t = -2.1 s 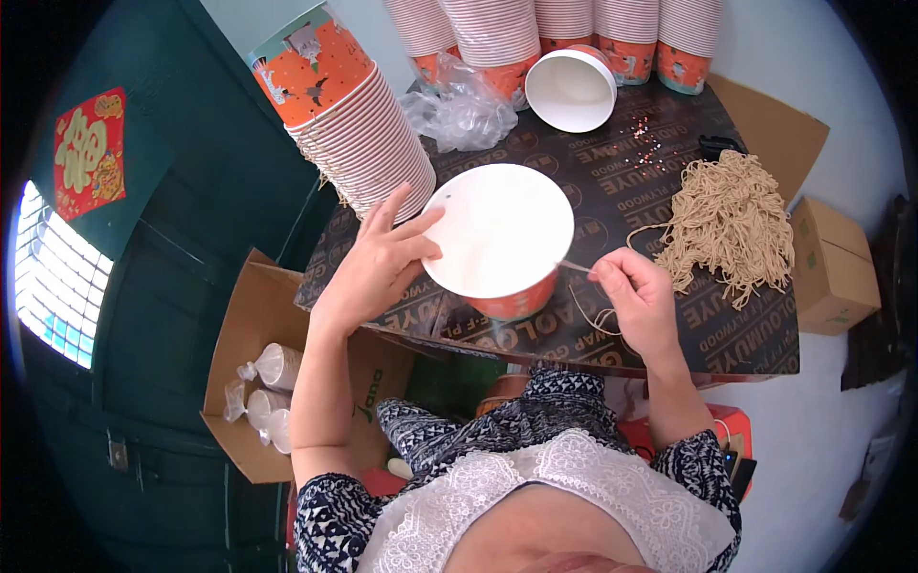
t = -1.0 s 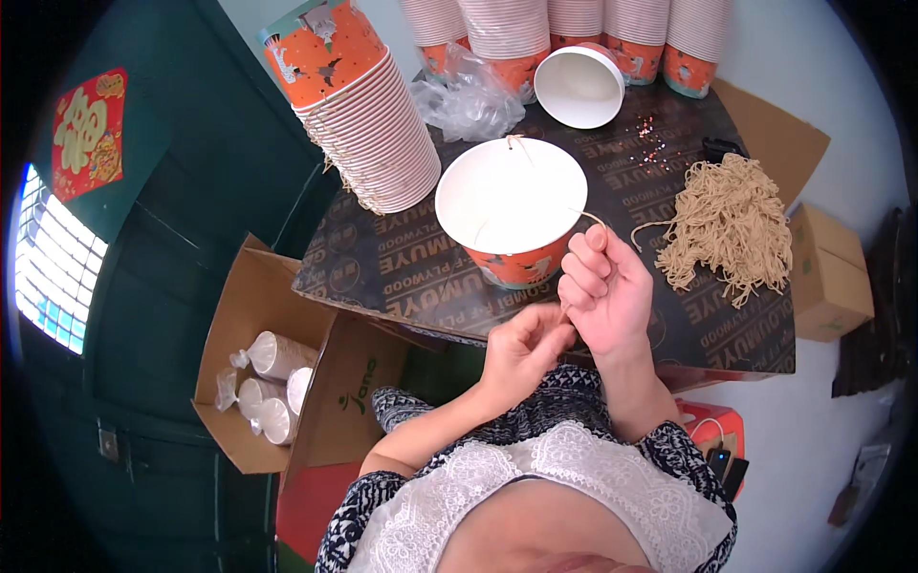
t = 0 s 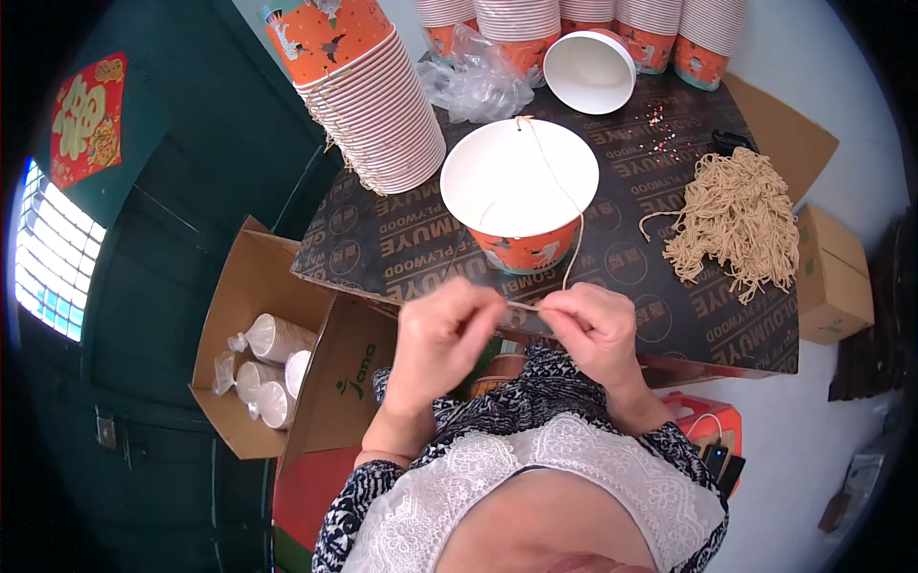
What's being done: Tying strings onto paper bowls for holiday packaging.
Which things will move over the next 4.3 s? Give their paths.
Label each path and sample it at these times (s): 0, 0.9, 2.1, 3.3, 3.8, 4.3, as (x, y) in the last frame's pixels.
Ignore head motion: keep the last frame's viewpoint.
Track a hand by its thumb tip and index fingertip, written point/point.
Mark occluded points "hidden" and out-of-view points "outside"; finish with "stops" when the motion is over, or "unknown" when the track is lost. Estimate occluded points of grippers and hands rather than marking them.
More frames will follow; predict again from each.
orange paper bowl with white inside: (519, 193) (496, 213) (495, 201) (498, 197) (481, 205) (490, 224)
piece of tan twine: (578, 244) (583, 212) (576, 199) (581, 205) (536, 233) (552, 232)
left hand: (490, 305)/(490, 298) (518, 279)/(516, 256) (520, 254)/(536, 239) (549, 243)/(545, 251) (555, 256)/(548, 258) (548, 248)/(542, 243)
right hand: (543, 314)/(547, 306) (567, 289)/(573, 283) (549, 272)/(555, 264) (580, 268)/(582, 243) (562, 238)/(555, 226) (575, 246)/(573, 235)

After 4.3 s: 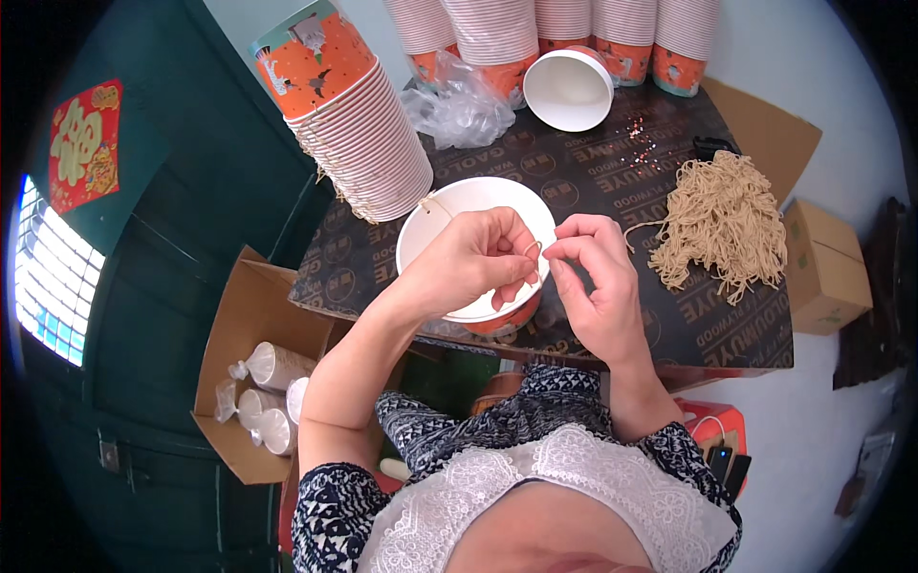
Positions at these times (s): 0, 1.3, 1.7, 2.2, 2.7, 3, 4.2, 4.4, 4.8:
piece of tan twine: (536, 251) (539, 255) (536, 261) (542, 263) (538, 264) (541, 264) (545, 266) (546, 265) (542, 285)
left hand: (533, 266)/(527, 262) (540, 269)/(531, 263) (543, 276)/(531, 269) (541, 277)/(535, 270) (544, 271)/(536, 268) (540, 274)/(536, 268) (543, 277)/(539, 271) (543, 274)/(539, 267) (538, 292)/(539, 280)
right hand: (560, 262)/(557, 251) (550, 283)/(553, 277) (554, 290)/(553, 285) (556, 283)/(559, 277) (543, 296)/(545, 290) (555, 290)/(557, 282) (544, 283)/(559, 281) (541, 290)/(554, 288) (560, 288)/(555, 283)

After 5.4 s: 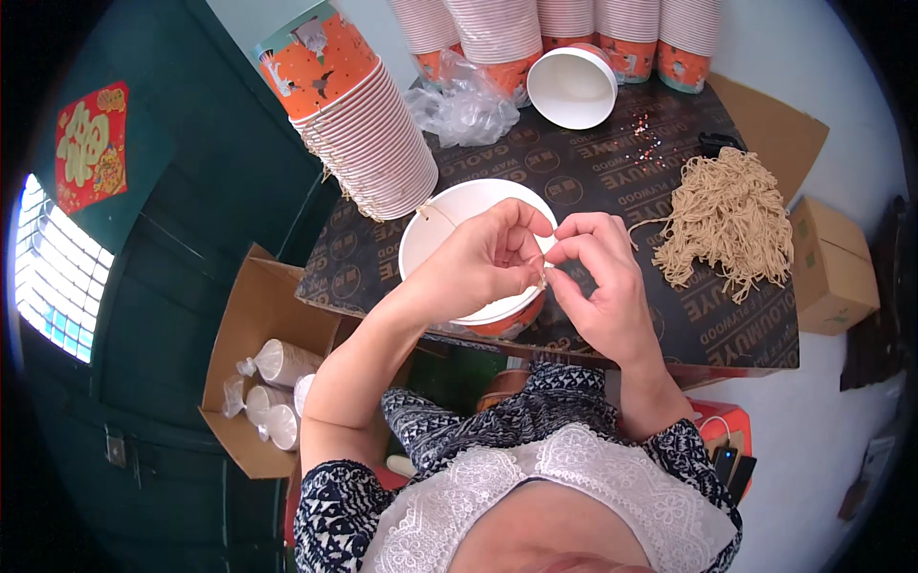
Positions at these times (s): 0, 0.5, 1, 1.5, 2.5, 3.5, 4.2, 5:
orange paper bowl with white inside: (478, 248) (476, 249) (474, 248) (486, 225) (482, 239) stops
piece of tan twine: (544, 266) (542, 257) (548, 255) (468, 250) (474, 309) (475, 303) (477, 285) (504, 242)
left hand: (541, 278)/(549, 237) (543, 280)/(546, 241) (540, 287)/(546, 249) (545, 294)/(565, 267) (534, 276)/(536, 263) (527, 278)/(529, 261) (539, 273)/(532, 261) (528, 258)/(526, 267)
right hand: (558, 272)/(561, 260) (559, 255)/(564, 245) (564, 249)/(560, 239) (520, 307)/(481, 292) (546, 253)/(541, 252) (553, 249)/(544, 247) (549, 253)/(559, 254) (562, 284)/(568, 281)

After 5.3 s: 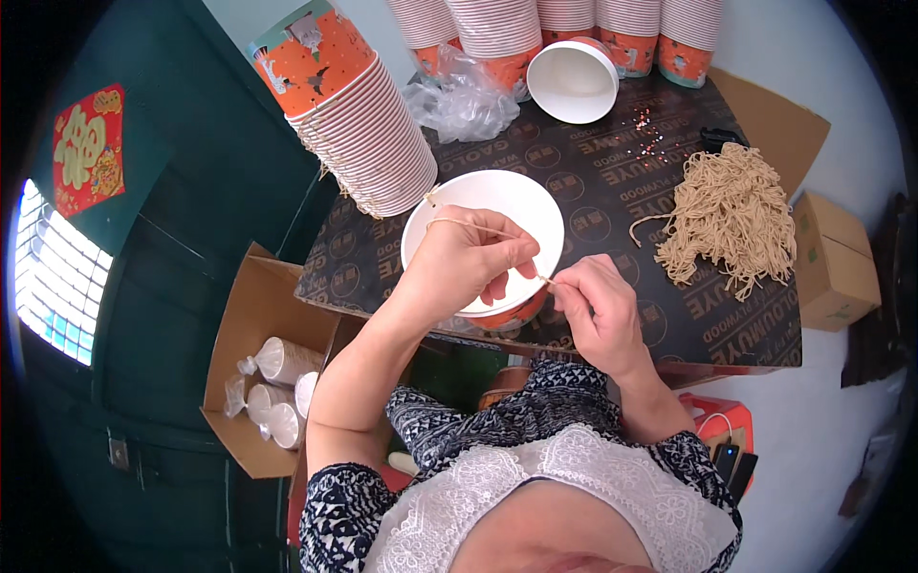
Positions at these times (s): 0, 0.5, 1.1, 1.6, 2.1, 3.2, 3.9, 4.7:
piece of tan twine: (498, 233) (509, 259) (494, 247) (495, 295) (474, 233) (501, 283) (519, 261) (533, 253)
left hand: (530, 245)/(531, 256) (534, 248)/(539, 256) (516, 266)/(518, 271) (512, 247)/(519, 254) (508, 281)/(504, 290) (481, 295)/(481, 286) (495, 317)/(501, 310) (500, 304)/(512, 289)
right hand: (561, 286)/(560, 286) (549, 296)/(552, 290) (533, 297)/(533, 286) (522, 305)/(525, 296) (513, 312)/(518, 303) (521, 295)/(526, 291) (523, 291)/(525, 286) (529, 292)/(534, 294)

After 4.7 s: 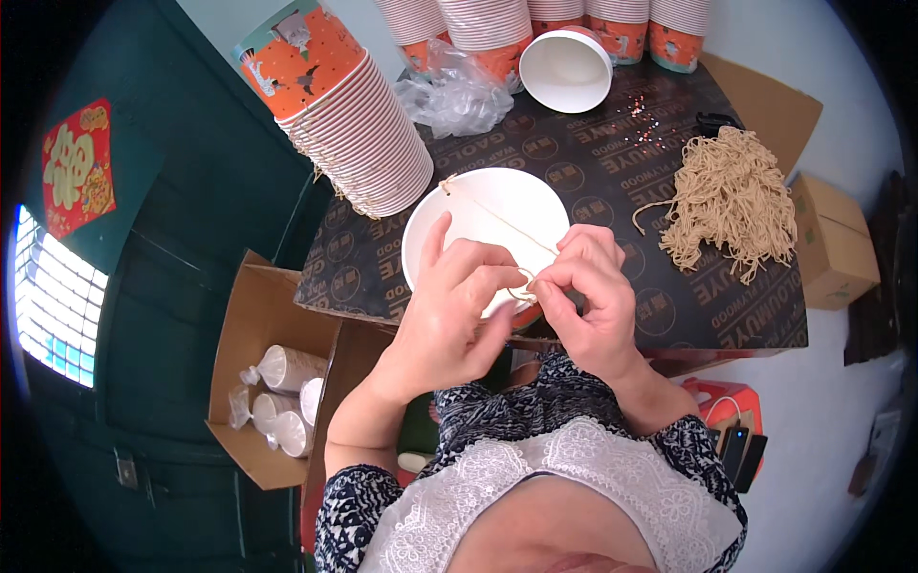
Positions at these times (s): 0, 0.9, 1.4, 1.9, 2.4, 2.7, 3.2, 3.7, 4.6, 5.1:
orange paper bowl with white inside: (488, 233) (509, 249) (508, 249) (352, 267) (163, 126) (181, 53) (256, 14) (304, 48) (312, 61) (312, 63)
piece of tan twine: (539, 248) (583, 255) (579, 239) (453, 302) (453, 302) (453, 302) hidden hidden hidden hidden
left hand: (508, 301)/(520, 286) (498, 328)/(502, 337) (426, 265)/(420, 263) (293, 283)/(289, 291) (181, 91)/(170, 82) outside (326, 12)/outside (283, 2)/outside (301, 13)/(272, 20) (301, 18)/(270, 20)
right hand: (537, 287)/(542, 290) (597, 219)/(603, 227) (574, 254)/(583, 261) (539, 314)/(522, 272) (581, 267)/(575, 260) (574, 278)/(571, 275) (571, 290)/(567, 286) (564, 289)/(565, 288) (547, 297)/(551, 300) (544, 303)/(551, 305)

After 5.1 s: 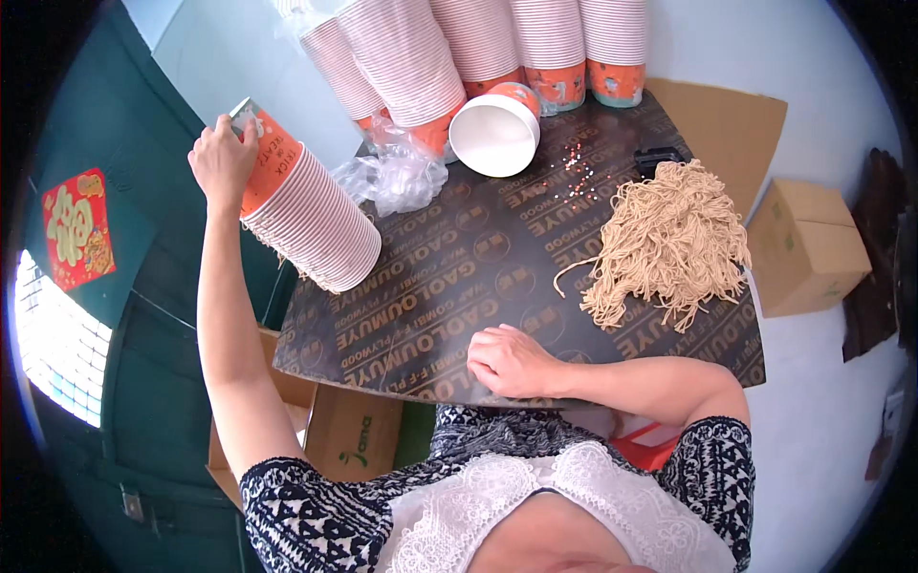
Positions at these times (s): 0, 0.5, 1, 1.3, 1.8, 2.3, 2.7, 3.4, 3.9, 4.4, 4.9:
orange paper bowl with white inside: (493, 136) (493, 136) (493, 136) (493, 136) (499, 136) (489, 143) (472, 160) (434, 240) stops
piece of tan twine: (571, 266) (571, 266) (571, 266) (571, 266) (571, 266) (571, 266) (571, 266) (571, 266) (562, 281) (544, 259) (554, 277)
right hand: (473, 367)/(482, 368) (475, 373)/(480, 372) (480, 376)/(486, 375) (481, 379)/(487, 377) (485, 383)/(488, 381) (484, 386)/(488, 383) (483, 384)/(489, 382) (509, 341)/(510, 337) (576, 274)/(572, 270) (568, 264)/(570, 260) (571, 275)/(570, 271)

